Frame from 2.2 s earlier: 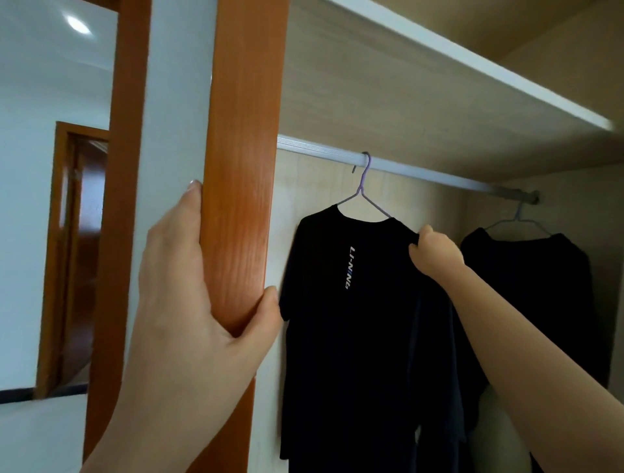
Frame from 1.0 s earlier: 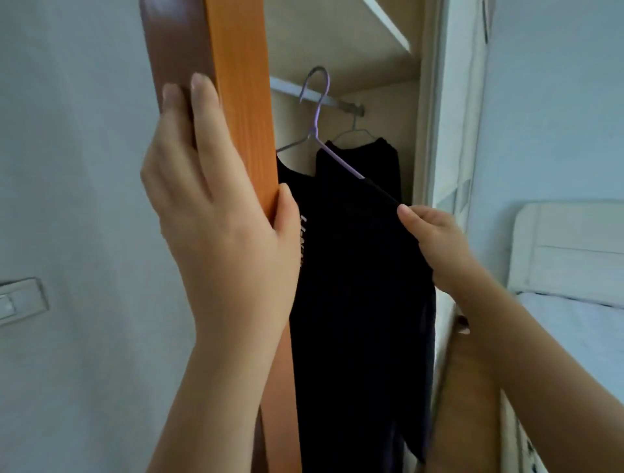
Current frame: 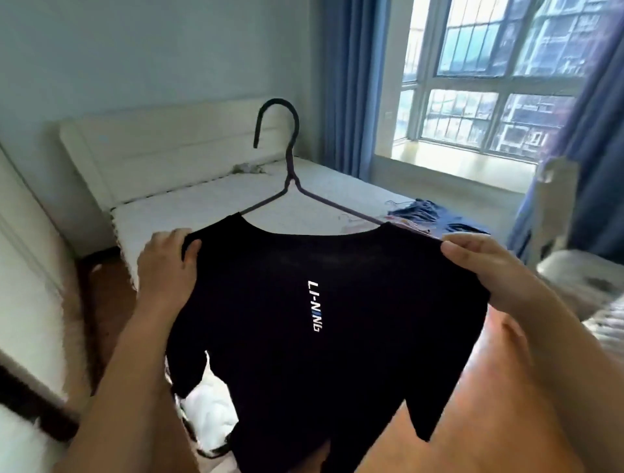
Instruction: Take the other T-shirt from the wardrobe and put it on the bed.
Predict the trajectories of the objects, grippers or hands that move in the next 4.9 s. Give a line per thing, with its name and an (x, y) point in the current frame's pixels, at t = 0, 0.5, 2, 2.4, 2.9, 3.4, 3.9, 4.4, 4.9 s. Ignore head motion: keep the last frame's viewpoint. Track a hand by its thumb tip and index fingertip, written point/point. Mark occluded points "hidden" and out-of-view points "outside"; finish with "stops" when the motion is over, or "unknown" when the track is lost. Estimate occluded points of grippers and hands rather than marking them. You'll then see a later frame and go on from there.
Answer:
black Li-Ning T-shirt on a purple hanger: (322, 356) (513, 398) (376, 287) (354, 281) (334, 278) (318, 287) (316, 291) (336, 294) (336, 294)
left hand: (193, 241)/(188, 237) (401, 301)/(398, 307) (336, 264)/(333, 269) (294, 246)/(294, 250) (280, 242)/(280, 247) (269, 256)/(266, 261) (272, 261)/(264, 268) (292, 267)/(287, 270) (338, 305)/(339, 307)
right hand: (447, 251)/(431, 264) outside (386, 227)/(388, 228) (356, 218)/(357, 219) (338, 220)/(337, 222) (323, 233)/(321, 235) (319, 240)/(321, 240) (342, 249)/(339, 247) (395, 266)/(392, 269)

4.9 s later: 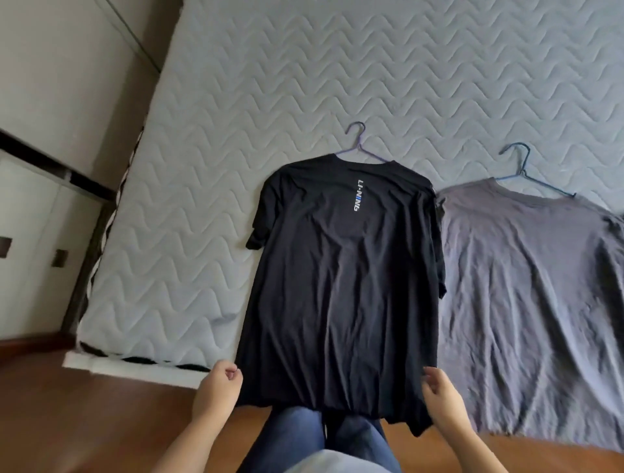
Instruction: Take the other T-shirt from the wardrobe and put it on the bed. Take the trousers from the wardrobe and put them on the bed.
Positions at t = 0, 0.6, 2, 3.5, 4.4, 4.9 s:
left hand: (237, 370)/(239, 371) outside outside outside unknown
right hand: (424, 383)/(422, 372) (366, 397)/(364, 410) outside outside unknown

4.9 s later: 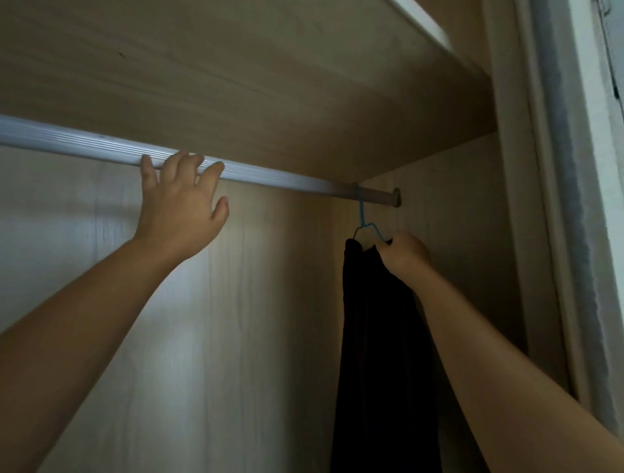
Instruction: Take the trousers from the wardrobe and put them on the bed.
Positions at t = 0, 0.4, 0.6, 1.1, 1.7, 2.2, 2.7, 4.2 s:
black trousers on a blue hanger: (385, 390) (344, 402) outside hidden hidden hidden hidden hidden
left hand: (220, 201)/(211, 173) (220, 214)/(213, 183) (252, 257)/(245, 230) (262, 325)/(260, 293) outside unknown
right hand: (381, 242)/(384, 249) (371, 227)/(370, 234) (372, 255)/(375, 263) (557, 459)/outside unknown

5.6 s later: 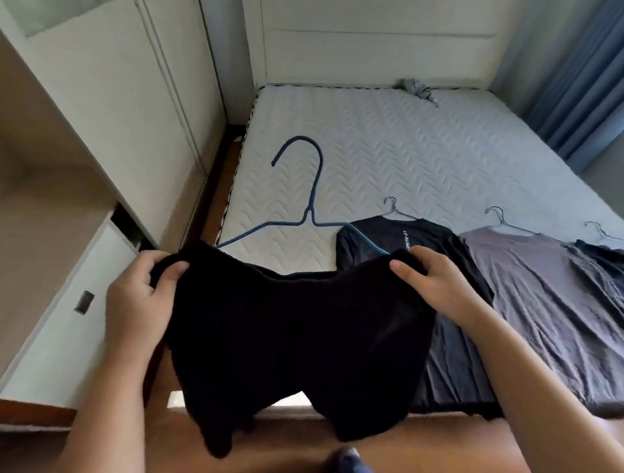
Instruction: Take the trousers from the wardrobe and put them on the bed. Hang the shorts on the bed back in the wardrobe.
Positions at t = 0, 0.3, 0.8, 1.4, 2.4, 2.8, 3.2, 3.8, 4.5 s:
black trousers on a blue hanger: (297, 356) (300, 325) (282, 272) (295, 267) (301, 282) (295, 296) stops
left hand: (183, 260)/(186, 263) (177, 210)/(172, 212) (210, 138)/(207, 145) (256, 188)/(254, 192) (270, 221)/(262, 216) (251, 267)/(251, 263) (232, 314)/(240, 310) (260, 335)/(268, 338) (430, 458)/(437, 467)
right hand: (388, 260)/(398, 274) (356, 196)/(361, 206) (333, 150)/(337, 158) (333, 196)/(338, 197) (335, 227)/(341, 216) (336, 298)/(345, 287) (357, 352)/(367, 346) outside outside

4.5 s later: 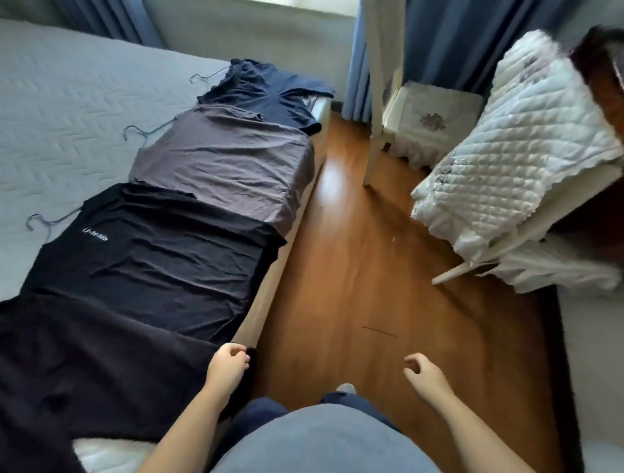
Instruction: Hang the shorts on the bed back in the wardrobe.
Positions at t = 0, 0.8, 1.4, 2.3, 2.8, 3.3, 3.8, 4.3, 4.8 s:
navy shorts on a purple hanger: (268, 93) (268, 93) (268, 93) (268, 93) (268, 93) (259, 101) (266, 62) (280, 19) outside
left hand: (238, 355)/(247, 351) (264, 206)/(269, 207) (280, 162)/(287, 152) (233, 104)/(233, 109) (209, 105)/(197, 112) (209, 107)/(200, 114) (212, 53)/(202, 56) outside outside
right hand: (408, 368)/(405, 360) (422, 203)/(419, 209) (402, 117)/(401, 122) (284, 55)/(283, 58) (235, 58)/(233, 56) (232, 62)/(237, 61) (257, 9)/(257, 1) outside outside

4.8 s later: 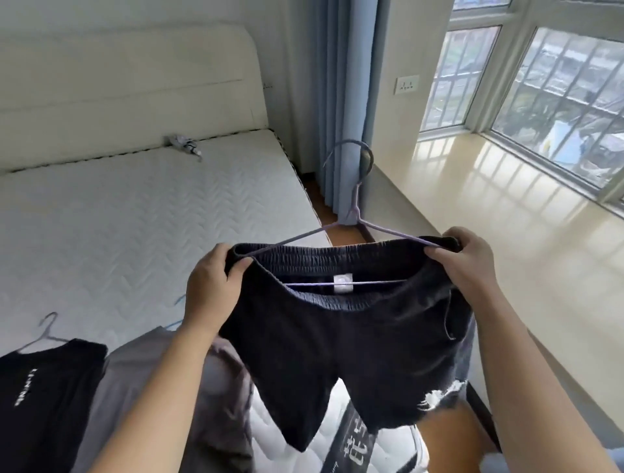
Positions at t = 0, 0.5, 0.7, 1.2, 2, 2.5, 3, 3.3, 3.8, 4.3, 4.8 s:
navy shorts on a purple hanger: (346, 341) (125, 454) outside outside hidden hidden hidden outside hidden hidden hidden
left hand: (245, 251)/(235, 251) outside unknown
right hand: (428, 250)/(443, 254) (193, 354)/(204, 352) outside unknown

